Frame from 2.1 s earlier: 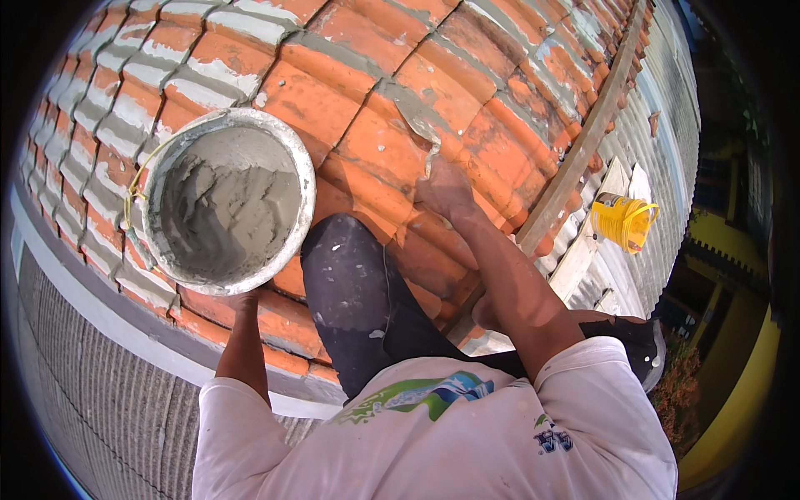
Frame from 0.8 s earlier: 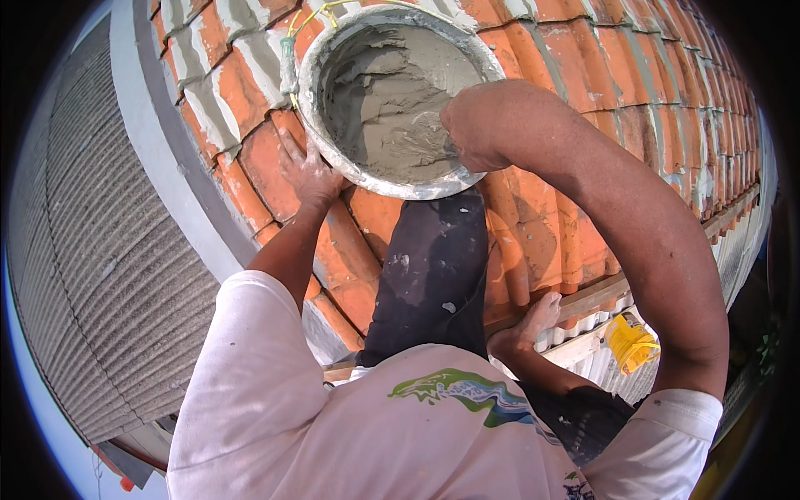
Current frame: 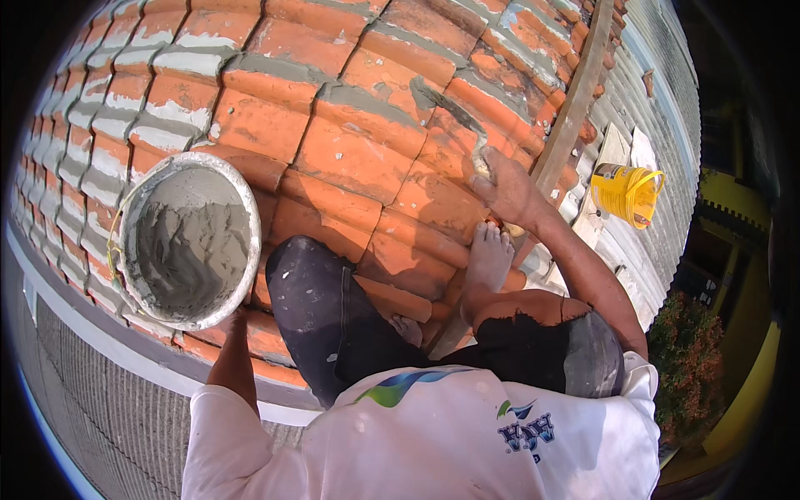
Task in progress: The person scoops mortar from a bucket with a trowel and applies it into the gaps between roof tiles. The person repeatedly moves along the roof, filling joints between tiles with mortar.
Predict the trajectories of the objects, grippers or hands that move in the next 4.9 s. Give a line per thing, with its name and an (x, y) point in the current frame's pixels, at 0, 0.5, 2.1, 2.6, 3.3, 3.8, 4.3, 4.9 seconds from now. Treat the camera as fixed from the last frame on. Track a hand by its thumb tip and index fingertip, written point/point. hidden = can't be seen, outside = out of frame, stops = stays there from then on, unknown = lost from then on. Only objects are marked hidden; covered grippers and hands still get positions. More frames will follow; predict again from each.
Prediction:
metal trowel with wooden handle: (476, 135) (451, 165) (456, 161) (446, 162) (499, 181) (212, 218) (219, 235) (508, 152)
right hand: (476, 177)/(483, 167) (450, 203)/(455, 189) (454, 200)/(459, 183) (445, 203)/(449, 187) (511, 224)/(517, 213) (248, 219)/(247, 212) (222, 215)/(228, 204) (512, 201)/(513, 191)

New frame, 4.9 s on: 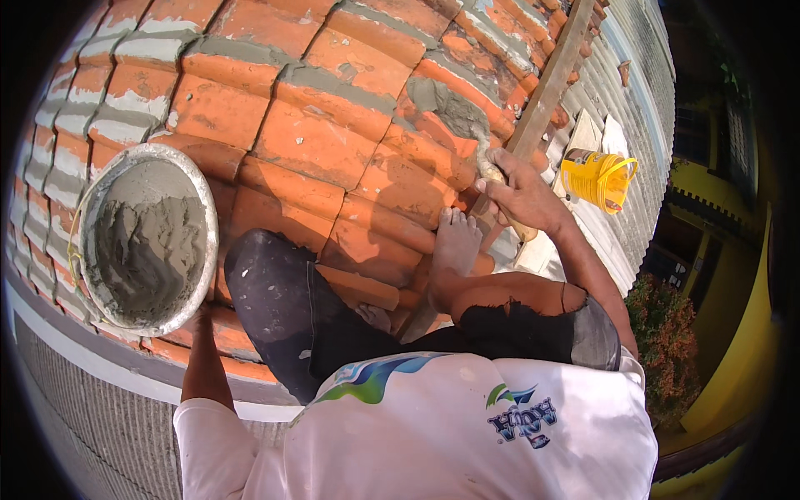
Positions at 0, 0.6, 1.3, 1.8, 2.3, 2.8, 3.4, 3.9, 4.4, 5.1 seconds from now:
metal trowel with wooden handle: (479, 135) (478, 189) (471, 183) (444, 177) (462, 180) (482, 197) (465, 180) (445, 162) (410, 157) (417, 158)
left hand: (190, 284)/(175, 294) (177, 275)/(170, 282) (175, 274)/(177, 277) (191, 279)/(190, 294) (189, 278)/(191, 292) (189, 284)/(189, 290) (189, 288)/(179, 290) (189, 283)/(169, 286) (193, 282)/(173, 287) (188, 284)/(192, 294)
right hand: (482, 185)/(483, 175) (464, 219)/(475, 217) (469, 221)/(476, 214) (442, 216)/(447, 208) (461, 216)/(471, 212) (472, 234)/(480, 231) (454, 217)/(462, 214) (440, 205)/(444, 198) (406, 197)/(411, 193) (408, 203)/(416, 194)

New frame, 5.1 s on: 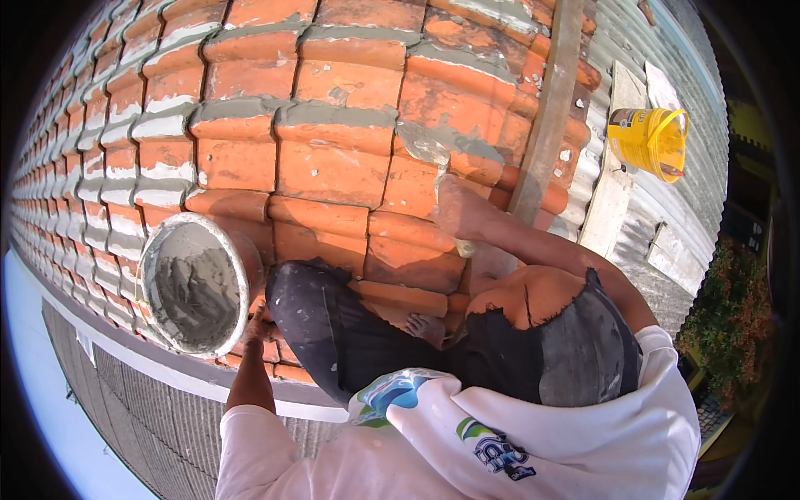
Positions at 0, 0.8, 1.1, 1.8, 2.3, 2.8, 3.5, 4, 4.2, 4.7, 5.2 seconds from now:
metal trowel with wooden handle: (439, 160) (439, 159) (457, 173) (214, 283) (226, 245) (455, 158) (462, 178) (467, 177) (439, 152) (439, 155) (425, 157)
left hand: (258, 305)/(265, 312) (258, 305)/(258, 310) (257, 303)/(253, 306) (279, 302)/(257, 299) (274, 302)/(254, 300) (266, 303)/(252, 304) stops
right hand: (438, 209)/(447, 197) (431, 214)/(442, 196) (469, 221)/(480, 207) (226, 281)/(226, 272) (200, 242)/(237, 213) (454, 199)/(461, 179) (465, 222)/(475, 205) (466, 225)/(475, 206) (439, 200)/(448, 182) (433, 207)/(443, 189) (450, 218)/(445, 188)

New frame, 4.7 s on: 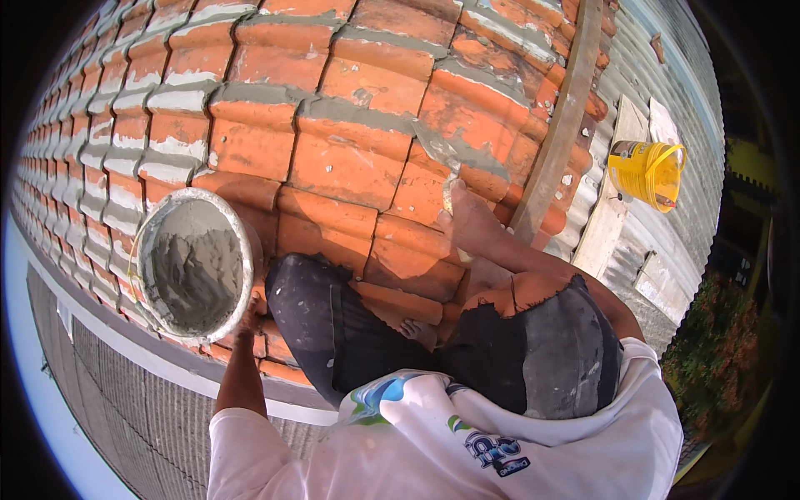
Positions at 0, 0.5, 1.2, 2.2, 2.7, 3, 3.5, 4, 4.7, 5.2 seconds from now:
metal trowel with wooden handle: (450, 166) (443, 165) (216, 271) stops
small paintbrush: hidden hidden hidden (665, 188) (672, 190) (702, 159) outside outside (263, 3) (262, 12)
right hand: (440, 215)/(451, 199) (462, 224)/(459, 196) (347, 235)/(348, 217) (650, 185)/(653, 184) (670, 190)/(670, 189) (688, 160)/(693, 159) outside outside (277, 3)/outside (279, 13)/(283, 11)

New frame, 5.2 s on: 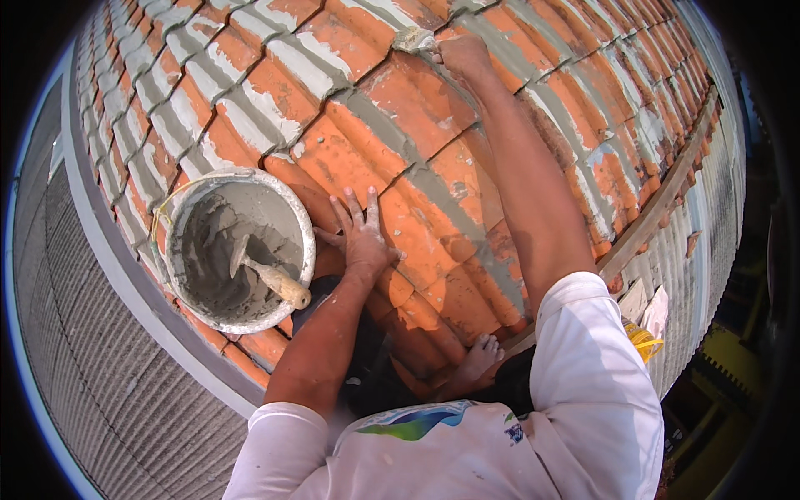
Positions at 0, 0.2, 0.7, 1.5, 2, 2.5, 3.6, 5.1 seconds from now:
small paintbrush: (426, 44) (433, 42) (427, 27) (411, 17) (423, 30) (438, 37) (451, 48) (502, 90)
right hand: (437, 55)/(440, 55) (434, 44)/(439, 48) (434, 18)/(443, 20) (429, 18)/(438, 17) (437, 34)/(444, 36) (439, 45)/(446, 47) (476, 53)/(473, 48) (519, 93)/(519, 92)

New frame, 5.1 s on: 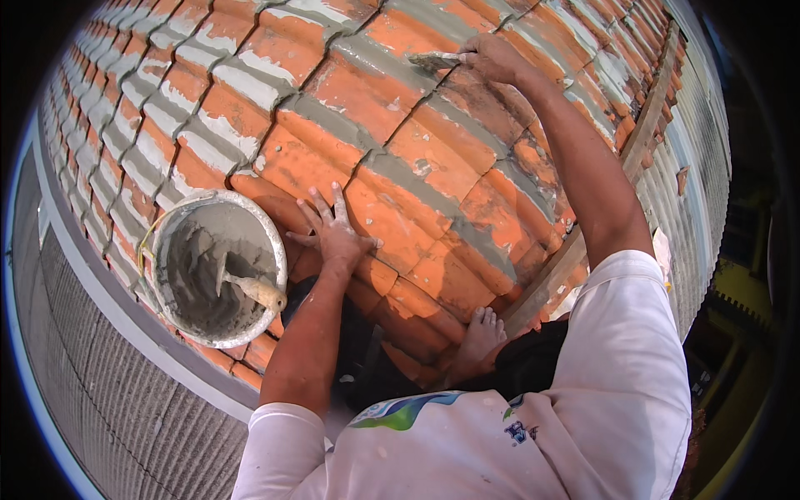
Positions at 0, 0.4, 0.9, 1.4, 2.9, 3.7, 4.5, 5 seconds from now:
small paintbrush: (445, 60) (438, 60) (448, 68) (427, 76) (457, 79) (442, 90) (466, 111) (683, 292)
right hand: (462, 59)/(464, 59) (454, 57)/(453, 57) (469, 69)/(464, 69) (450, 74)/(446, 73) (471, 89)/(468, 86) (459, 95)/(456, 88) (495, 114)/(485, 111) (680, 311)/(679, 313)

